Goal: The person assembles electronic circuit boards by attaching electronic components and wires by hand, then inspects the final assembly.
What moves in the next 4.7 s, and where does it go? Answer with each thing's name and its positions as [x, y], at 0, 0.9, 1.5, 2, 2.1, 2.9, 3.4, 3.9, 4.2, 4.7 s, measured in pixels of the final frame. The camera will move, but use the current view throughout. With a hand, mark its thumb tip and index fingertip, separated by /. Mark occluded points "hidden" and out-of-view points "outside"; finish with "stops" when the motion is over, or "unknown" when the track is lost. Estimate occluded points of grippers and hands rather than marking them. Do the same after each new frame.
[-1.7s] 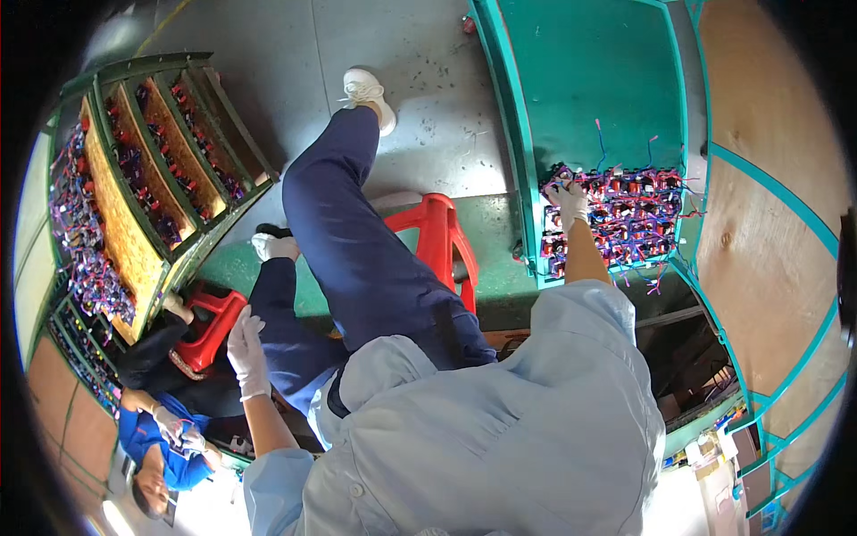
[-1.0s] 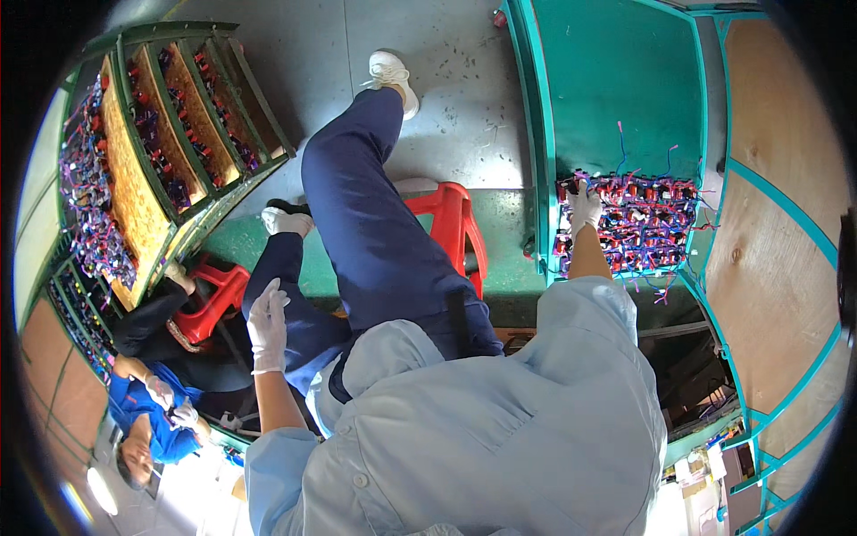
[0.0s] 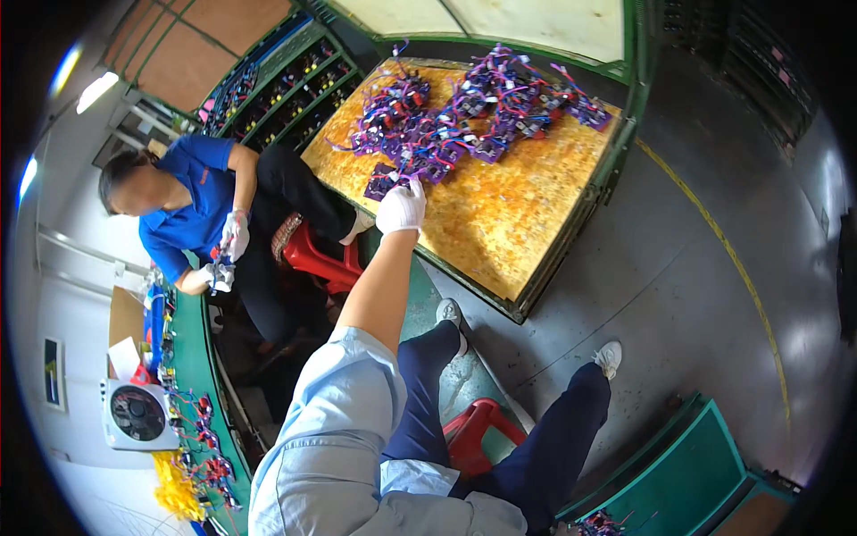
purple circuit board with wires: [427, 167] [499, 423] [458, 479] [430, 507] [434, 506] [422, 492] [427, 464] [424, 449] [448, 465] [480, 448]
small flat metal tool: hidden hidden hidden [504, 494] [473, 488] hidden hidden [523, 477] [532, 493] [538, 486]
left hand: [411, 192]/[401, 200] [474, 396]/[490, 396] [421, 476]/[430, 466] [413, 500]/[421, 477] [416, 497]/[425, 475] [423, 438]/[425, 455] [446, 445]/[443, 443] [382, 387]/[396, 417] [448, 431]/[467, 424] [400, 375]/[444, 386]
right hand: [550, 529]/[566, 521] [546, 425]/[521, 402] [484, 480]/[460, 444] [476, 506]/[471, 446] [465, 500]/[440, 449] [425, 499]/[413, 477] [446, 457]/[451, 437] [483, 471]/[478, 470] [497, 479]/[493, 470] [498, 462]/[496, 453]

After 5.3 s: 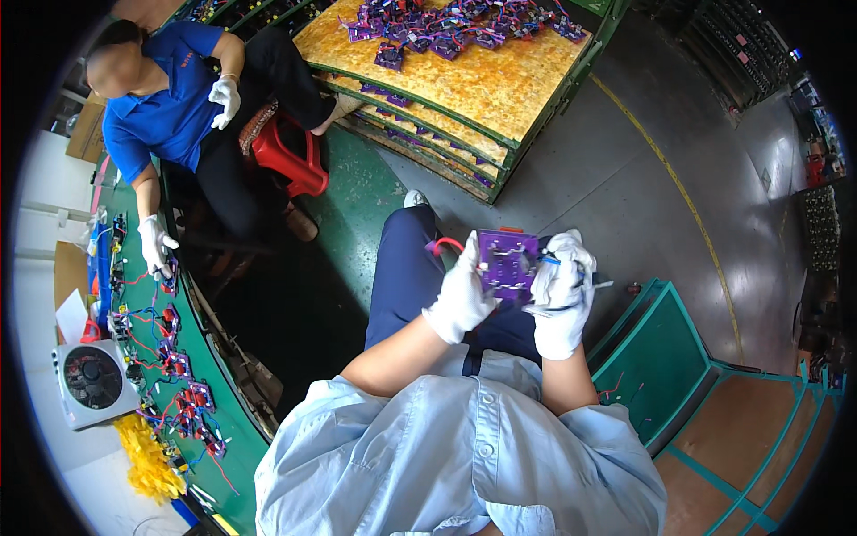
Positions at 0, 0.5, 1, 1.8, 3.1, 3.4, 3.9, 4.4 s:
purple circuit board with wires: [508, 265] [482, 336] [471, 285] [508, 271] [503, 282] [494, 292] [502, 297] [497, 286]
small flat metal tool: [599, 285] hidden hidden hidden [572, 290] [563, 287] [565, 292] [557, 292]
left hand: [470, 237]/[511, 243] [499, 296]/[515, 302] [471, 246]/[474, 247] [511, 305]/[501, 315] [472, 264]/[478, 278] [456, 262]/[470, 276] [477, 268]/[477, 275] [460, 239]/[465, 272]
right hand: [570, 259]/[561, 251] [487, 274]/[496, 255] [454, 321]/[475, 243] [515, 267]/[508, 253] [539, 308]/[548, 233] [523, 296]/[525, 255] [514, 288]/[526, 271] [528, 292]/[535, 254]

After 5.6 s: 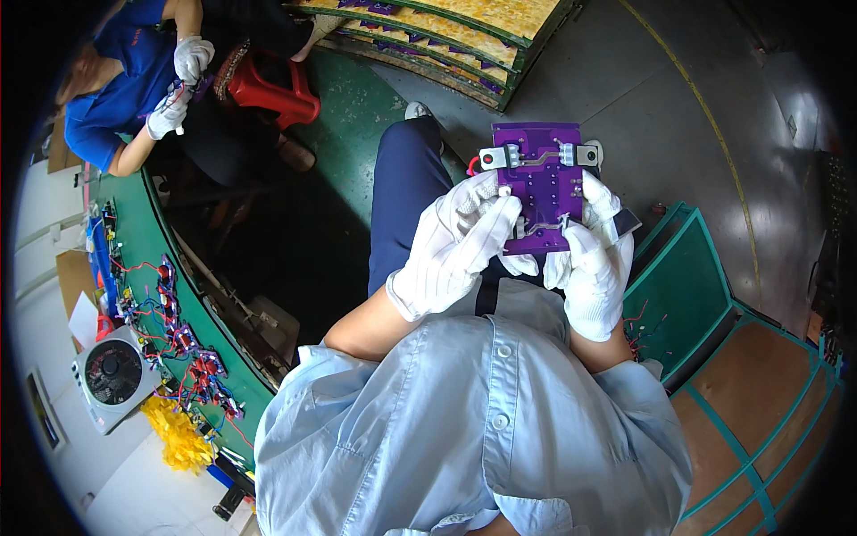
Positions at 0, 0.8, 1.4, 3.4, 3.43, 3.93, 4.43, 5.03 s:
purple circuit board with wires: [538, 188] [537, 194] [545, 204] hidden hidden hidden [639, 308] [639, 308]
purple circuit board with wires: hidden hidden hidden outside outside [541, 79] [539, 201] [537, 258]
small flat metal tool: [623, 224] [627, 226] hidden hidden hidden hidden [514, 273] hidden
left hand: [502, 210]/[513, 185] [420, 172]/[501, 171] [520, 213]/[525, 194] outside outside [510, 31]/[522, 43] [512, 162]/[510, 170] [498, 200]/[502, 219]
right hand: [566, 226]/[572, 169] [604, 213]/[569, 178] [581, 189]/[554, 165] [649, 269]/[650, 258] [648, 263]/[648, 252] [596, 143]/[565, 137] [583, 189]/[534, 172] [536, 273]/[542, 201]

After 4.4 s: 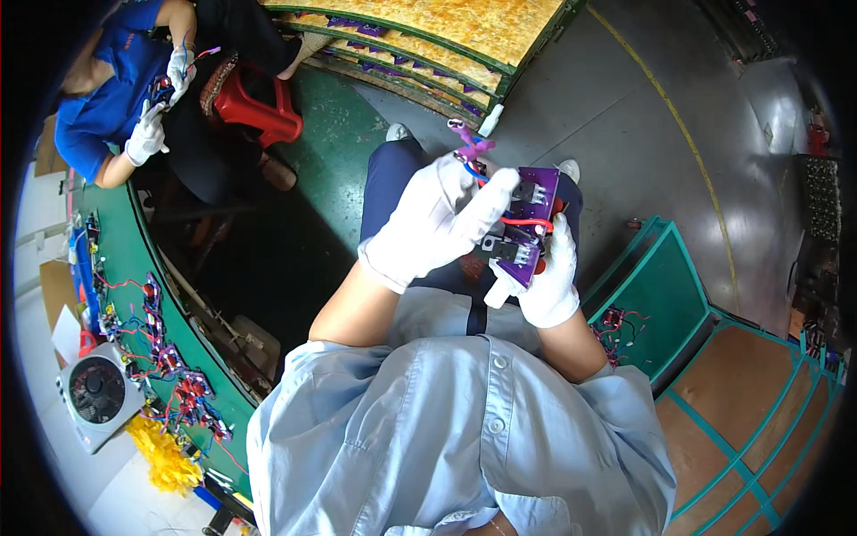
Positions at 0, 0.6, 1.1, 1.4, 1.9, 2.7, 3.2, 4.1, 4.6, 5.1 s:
purple circuit board with wires: [522, 225] [521, 279] [531, 237] [527, 233] [489, 203] [501, 290] [507, 268] [528, 255] [513, 269] [506, 233]
left hand: [498, 189]/[495, 196] [485, 226]/[488, 243] [500, 268]/[520, 222] [488, 235]/[497, 210] [471, 196]/[477, 198] [492, 247]/[505, 250] [481, 224]/[479, 219] [471, 175]/[516, 234] [494, 205]/[517, 208] [472, 170]/[480, 186]
right hand: [564, 213]/[517, 197] [520, 293]/[526, 226] [565, 242]/[521, 185] [548, 254]/[522, 177] [526, 225]/[524, 177] [540, 220]/[539, 175] [512, 245]/[509, 237] [573, 198]/[556, 199] [522, 204]/[536, 192] [483, 268]/[523, 178]

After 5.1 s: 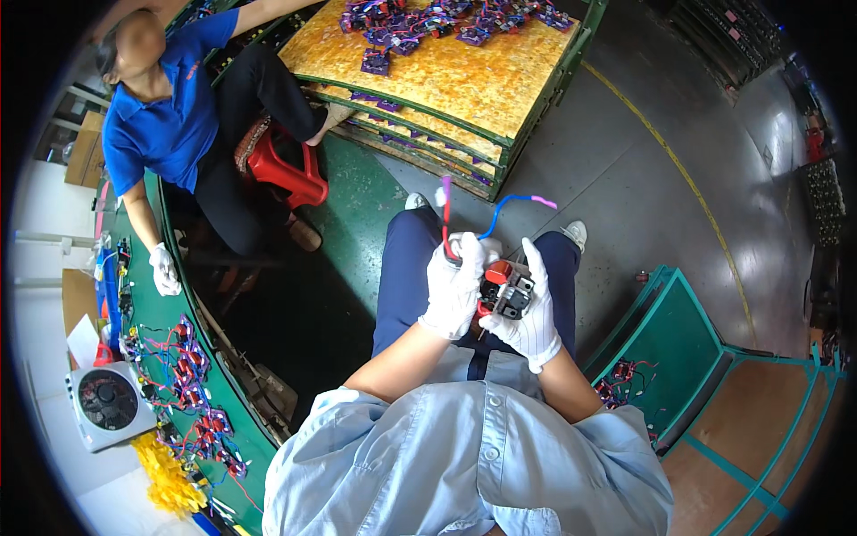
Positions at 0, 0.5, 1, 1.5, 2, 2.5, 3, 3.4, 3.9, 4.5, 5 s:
purple circuit board with wires: [505, 291] [511, 329] [528, 273] [536, 268] [554, 294] [519, 277] [541, 289] [544, 296] [528, 266] [541, 264] [541, 262]
small flat metal tool: hidden hidden hidden hidden hidden hidden [582, 303] [606, 304] hidden hidden [619, 293]
left hand: [473, 237]/[482, 251] [523, 270]/[512, 297] [541, 305]/[525, 306] [528, 292]/[527, 299] [526, 335]/[534, 233] [476, 250]/[513, 255] [506, 267]/[500, 261] [494, 256]/[503, 265] [480, 243]/[491, 238] [524, 306]/[516, 233] [500, 288]/[503, 236]
right hand: [484, 321]/[519, 242] [537, 296]/[503, 284] [533, 275]/[519, 256] [553, 275]/[536, 247] [594, 298]/[545, 254] [519, 304]/[568, 224] [536, 291]/[564, 251] [566, 278]/[573, 243] [549, 303]/[560, 239] [524, 320]/[567, 251] [590, 283]/[568, 250]

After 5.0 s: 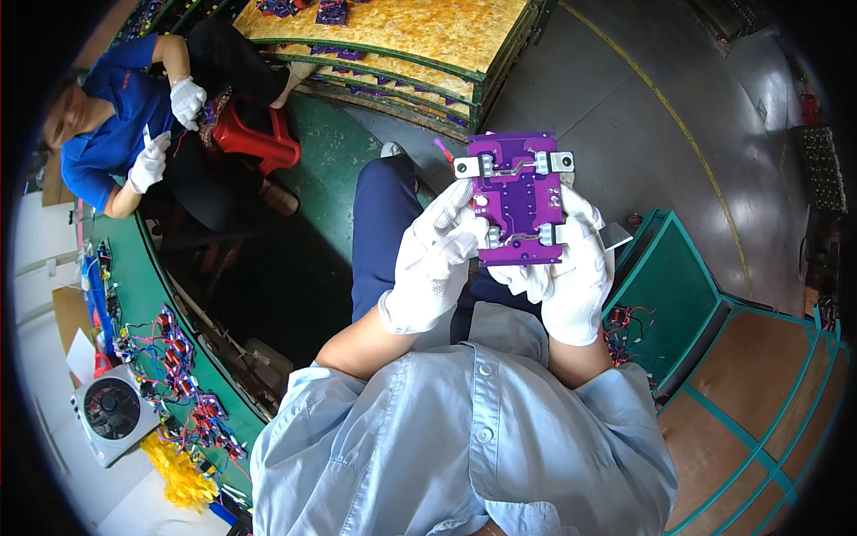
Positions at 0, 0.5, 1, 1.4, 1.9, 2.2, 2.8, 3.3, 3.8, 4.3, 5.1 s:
purple circuit board with wires: [516, 200] [522, 204] [523, 207] [533, 204] [637, 283] [652, 327] [649, 334] stops
purple circuit board with wires: hidden hidden hidden hidden hidden hidden outside outside [502, 32] [497, 225] [467, 266]
small flat metal tool: [613, 236] [621, 255] [617, 253] hidden hidden hidden hidden hidden hidden [477, 297] hidden
left hand: [472, 233]/[473, 174] [408, 192]/[489, 178] [421, 202]/[490, 184] [507, 220]/[512, 186] [586, 244]/[606, 208] [526, 209]/[539, 188] [405, 19]/[396, 19] outside outside/[436, 27] [473, 156]/[496, 168] [446, 210]/[453, 221]
right hand: [579, 223]/[551, 186] [597, 226]/[562, 195] [607, 231]/[556, 197] [580, 208]/[544, 188] [633, 275]/[631, 269] [656, 328]/[651, 332] [645, 330]/[648, 328] [630, 264]/[632, 255] [596, 211]/[587, 196] [540, 198]/[489, 193] [486, 282]/[486, 226]

